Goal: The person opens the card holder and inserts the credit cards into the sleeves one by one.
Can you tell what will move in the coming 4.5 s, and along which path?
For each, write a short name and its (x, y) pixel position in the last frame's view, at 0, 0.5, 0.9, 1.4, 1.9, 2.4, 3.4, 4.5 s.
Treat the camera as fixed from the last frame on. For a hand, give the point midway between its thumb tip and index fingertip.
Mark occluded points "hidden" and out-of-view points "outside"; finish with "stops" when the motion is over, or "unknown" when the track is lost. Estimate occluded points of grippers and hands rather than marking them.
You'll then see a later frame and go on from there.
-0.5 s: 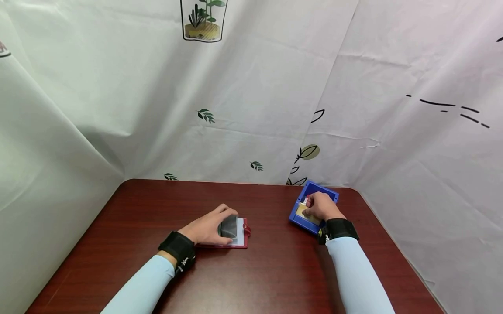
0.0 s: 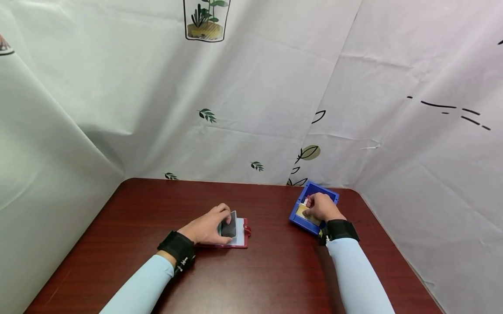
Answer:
yellow credit card: (306, 214) (307, 214) (307, 215) (309, 215) (311, 214) (311, 209) (250, 221) (230, 229)
left hand: (231, 235) (235, 230) (229, 229) (221, 232) (214, 238) (213, 239) (216, 236) (217, 235)
right hand: (309, 213) (308, 214) (308, 214) (310, 213) (311, 211) (313, 205) (253, 216) (233, 227)

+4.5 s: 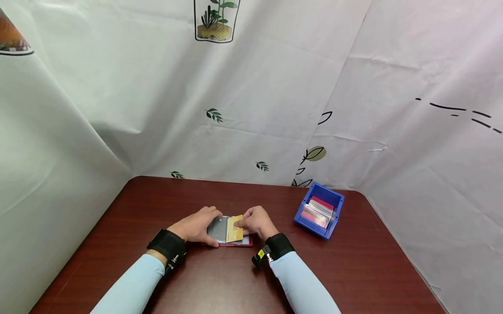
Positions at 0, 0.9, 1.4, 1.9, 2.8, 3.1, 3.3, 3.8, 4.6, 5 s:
yellow credit card: (235, 229) (236, 223) (231, 228) (224, 229) (219, 229) stops
right hand: (238, 226) (241, 221) (236, 228) (232, 230) (227, 233) (231, 226) (243, 212) (282, 199) (310, 212) (311, 215)

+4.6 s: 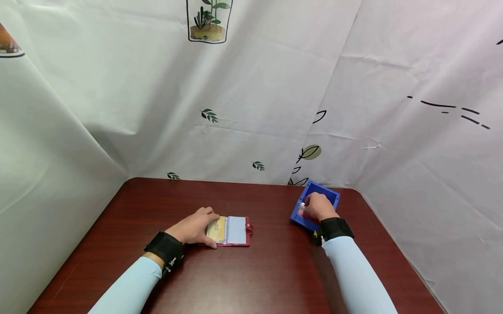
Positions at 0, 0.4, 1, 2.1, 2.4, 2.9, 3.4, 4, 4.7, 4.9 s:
red and white credit card: (302, 211) (302, 212) (313, 211) (256, 191) (240, 208) (228, 219) (224, 228) (228, 233) (233, 234) (236, 235)
right hand: (307, 210) (307, 213) (313, 202) (258, 191) (239, 207) (225, 220) (221, 228) (225, 235) (229, 233) (229, 233)

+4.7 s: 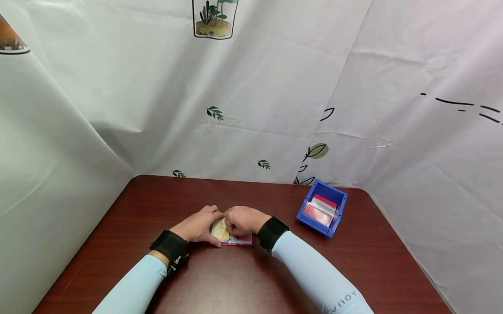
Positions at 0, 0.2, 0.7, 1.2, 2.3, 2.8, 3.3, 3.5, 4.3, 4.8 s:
red and white credit card: (237, 234) (240, 235) (242, 228) (242, 229) (241, 228) (236, 223) (226, 226) (223, 226) stops
red credit card with black stripe: (317, 215) (317, 215) (317, 215) (317, 215) (310, 210) (313, 205) (323, 199) (313, 195) (248, 217) (237, 227)
left hand: (225, 235) (225, 234) (225, 234) (240, 232) (246, 231) (243, 225) (226, 228) (223, 231) (219, 236) (219, 236)
right hand: (234, 233) (234, 233) (252, 213) (297, 201) (315, 213) (318, 210) (326, 195) (317, 191) (253, 212) (241, 222)

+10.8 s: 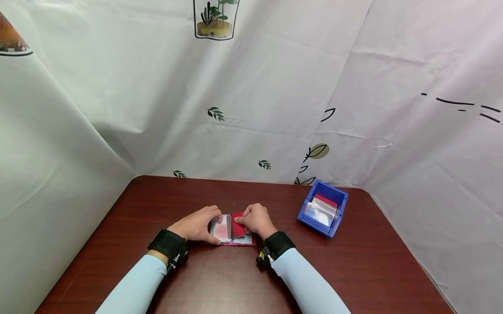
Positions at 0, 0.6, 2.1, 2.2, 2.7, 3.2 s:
red card holder with clear sleeves: (231, 231) (230, 231) (233, 230) (234, 230) (244, 227) (248, 231)
red credit card with black stripe: (237, 225) (224, 227) (223, 227) (225, 226) (240, 218) hidden
left hand: (222, 236) (221, 235) (218, 228) (219, 226) (245, 217) (262, 223)
right hand: (240, 223) (232, 227) (259, 229) (258, 228) (256, 225) (254, 222)

